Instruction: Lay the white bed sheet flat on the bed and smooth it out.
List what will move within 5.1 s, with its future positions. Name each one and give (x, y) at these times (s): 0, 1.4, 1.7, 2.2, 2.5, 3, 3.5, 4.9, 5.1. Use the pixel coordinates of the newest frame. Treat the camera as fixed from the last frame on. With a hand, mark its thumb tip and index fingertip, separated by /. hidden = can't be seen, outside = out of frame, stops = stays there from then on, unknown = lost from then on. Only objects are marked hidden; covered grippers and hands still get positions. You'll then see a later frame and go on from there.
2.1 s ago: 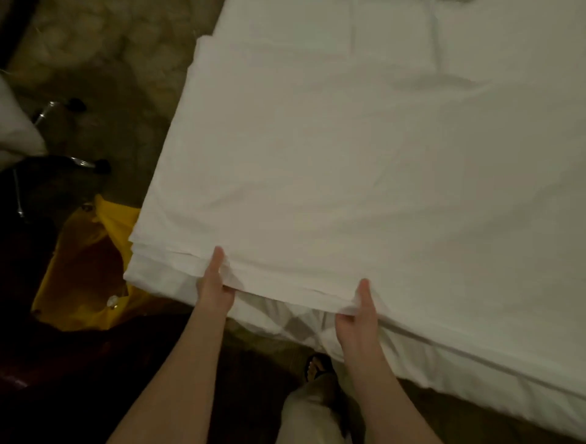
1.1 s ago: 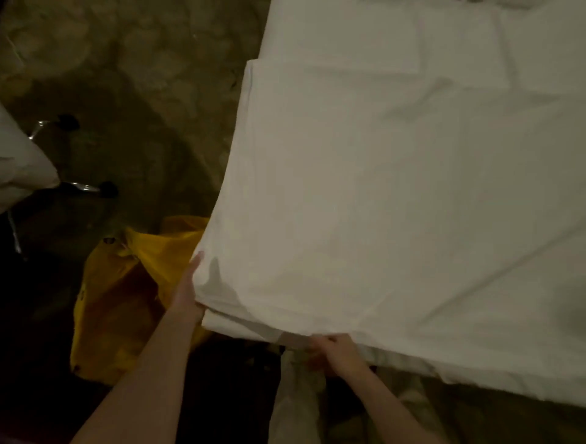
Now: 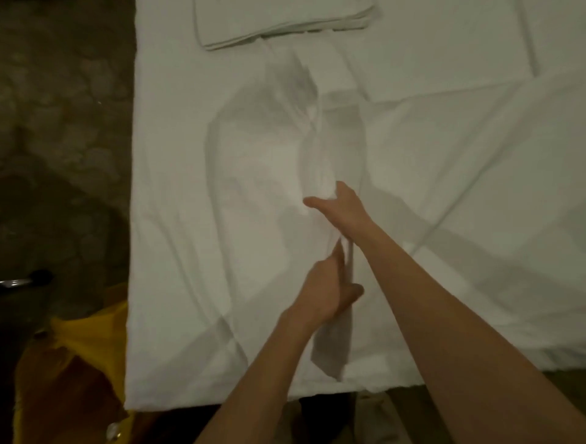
white bed sheet: (412, 211) (447, 214) (442, 193) (394, 221) (394, 209) (387, 202) (388, 203) (339, 205) (337, 202)
left hand: (360, 282)/(341, 245) (295, 312)/(277, 307) (274, 240)/(269, 244) (273, 125)/(251, 103) (268, 130)/(263, 132) (271, 124)/(263, 123) (273, 113)/(261, 116) (265, 137)/(262, 133) (264, 133)/(259, 127)
right hand: (306, 197)/(322, 185) (410, 305)/(419, 301) (402, 204)/(404, 209) (366, 112)/(372, 117) (385, 110)/(387, 107) (374, 104)/(379, 102) (374, 107)/(376, 106) (269, 128)/(274, 131) (264, 111)/(267, 103)

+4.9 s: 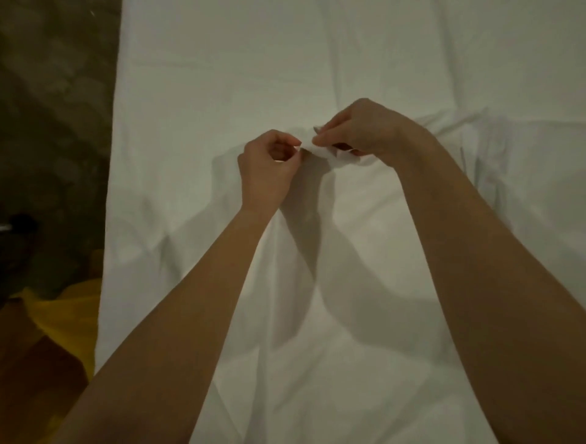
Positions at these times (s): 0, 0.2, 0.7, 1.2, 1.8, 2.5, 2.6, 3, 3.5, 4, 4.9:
white bed sheet: (389, 284) (390, 285) (390, 282) (405, 270) (403, 265) (405, 264) (406, 264) (403, 264) (418, 267) (455, 278) (459, 276)
left hand: (303, 152)/(300, 147) (302, 147)/(297, 139) (291, 140)/(292, 124) (291, 139)/(290, 107) (284, 125)/(296, 92) (292, 126)/(292, 103) (289, 123)/(290, 109) (312, 130)/(313, 118) (293, 104)/(286, 108) (298, 122)/(292, 129) (301, 104)/(299, 99)
right hand: (313, 144)/(318, 145) (311, 120)/(319, 108) (314, 108)/(311, 116) (334, 111)/(316, 107) (327, 109)/(313, 107) (296, 98)/(298, 107) (307, 92)/(315, 107) (345, 126)/(353, 122) (379, 113)/(394, 116) (471, 127)/(483, 136) (491, 106)/(489, 111)

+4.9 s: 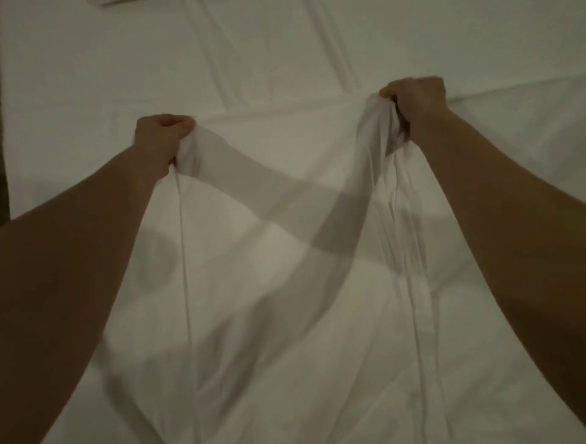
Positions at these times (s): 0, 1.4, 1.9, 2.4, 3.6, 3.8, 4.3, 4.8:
white bed sheet: (385, 265) (389, 285) (413, 288) (443, 304) (381, 286) (377, 273) stops
left hand: (193, 121)/(191, 116) (199, 194)/(192, 199) (232, 349)/(224, 346) outside (202, 125)/(192, 131) (199, 122)/(187, 121) (197, 125)/(196, 130) (223, 237)/(216, 238)
right hand: (378, 90)/(379, 95) (359, 162)/(357, 163) (376, 314)/(374, 312) outside/(398, 411) (372, 106)/(385, 101) (386, 112)/(390, 92) (335, 156)/(346, 121) (232, 230)/(233, 194)

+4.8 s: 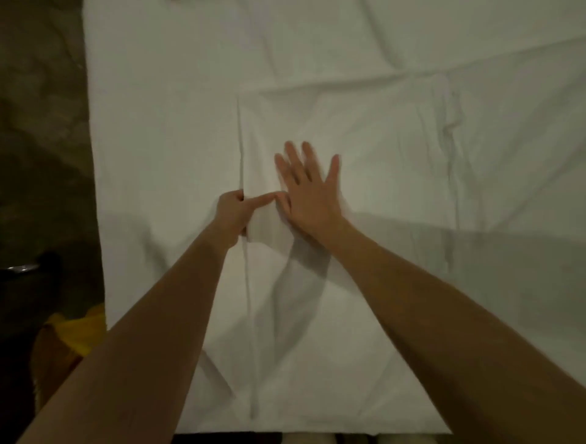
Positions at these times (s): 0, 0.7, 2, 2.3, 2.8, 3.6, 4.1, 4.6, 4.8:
white bed sheet: (421, 229) (442, 251) outside outside outside outside outside outside outside
left hand: (274, 194)/(267, 197) outside outside outside (474, 281)/(459, 281) (487, 290)/(474, 282) (494, 135)/(470, 145) (483, 52)/(469, 55) (475, 57)/(466, 55)
right hand: (282, 189)/(283, 157) (275, 410)/(288, 367) outside outside outside outside outside outside outside

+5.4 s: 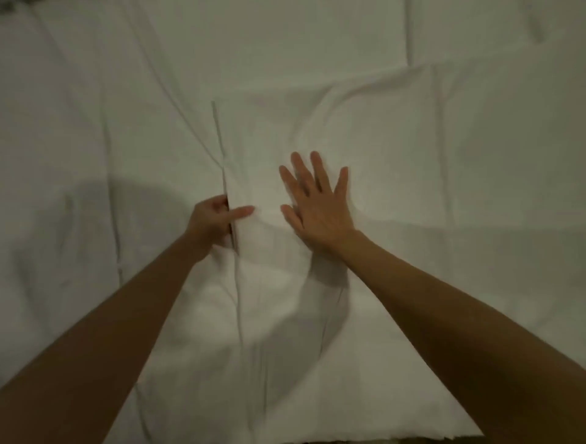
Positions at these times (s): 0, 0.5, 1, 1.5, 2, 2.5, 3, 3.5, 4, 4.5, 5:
white bed sheet: (412, 233) (422, 220) (453, 226) (450, 223) (449, 229) (428, 235) (440, 229) (292, 241) (287, 257) (276, 244) (282, 241)
left hand: (250, 210)/(246, 201) (270, 339)/(264, 328) (281, 413)/(272, 398) (292, 382)/(269, 353) (278, 369)/(271, 354) (256, 268)/(248, 264) (220, 271)/(222, 262) (40, 289)/(45, 283) (20, 191)/(19, 187) (15, 165)/(21, 169) (48, 267)/(53, 258)
right hand: (284, 203)/(286, 165) (287, 325)/(284, 287) (321, 414)/(312, 371) (430, 368)/(439, 357) (461, 369)/(467, 358) (245, 351)/(264, 346) (211, 346)/(230, 341) (12, 373)/(44, 356) (14, 182)/(20, 167) (13, 112)/(17, 106) (60, 250)/(67, 220)

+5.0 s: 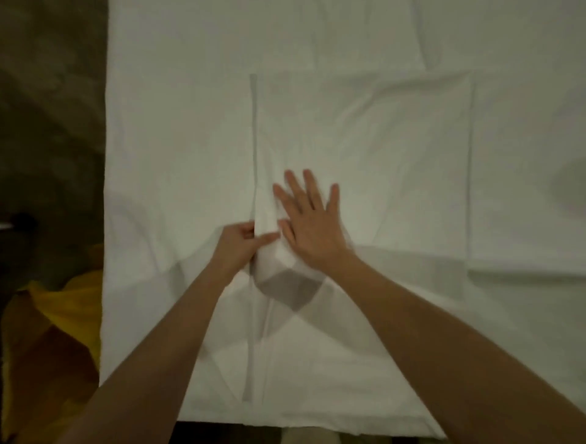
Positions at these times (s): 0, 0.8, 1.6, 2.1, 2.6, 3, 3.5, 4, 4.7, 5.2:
white bed sheet: (430, 243) outside outside outside outside outside outside outside outside outside
left hand: (278, 237)/(275, 228) (442, 368)/(418, 340) unknown
right hand: (284, 221)/(282, 191) outside outside unknown

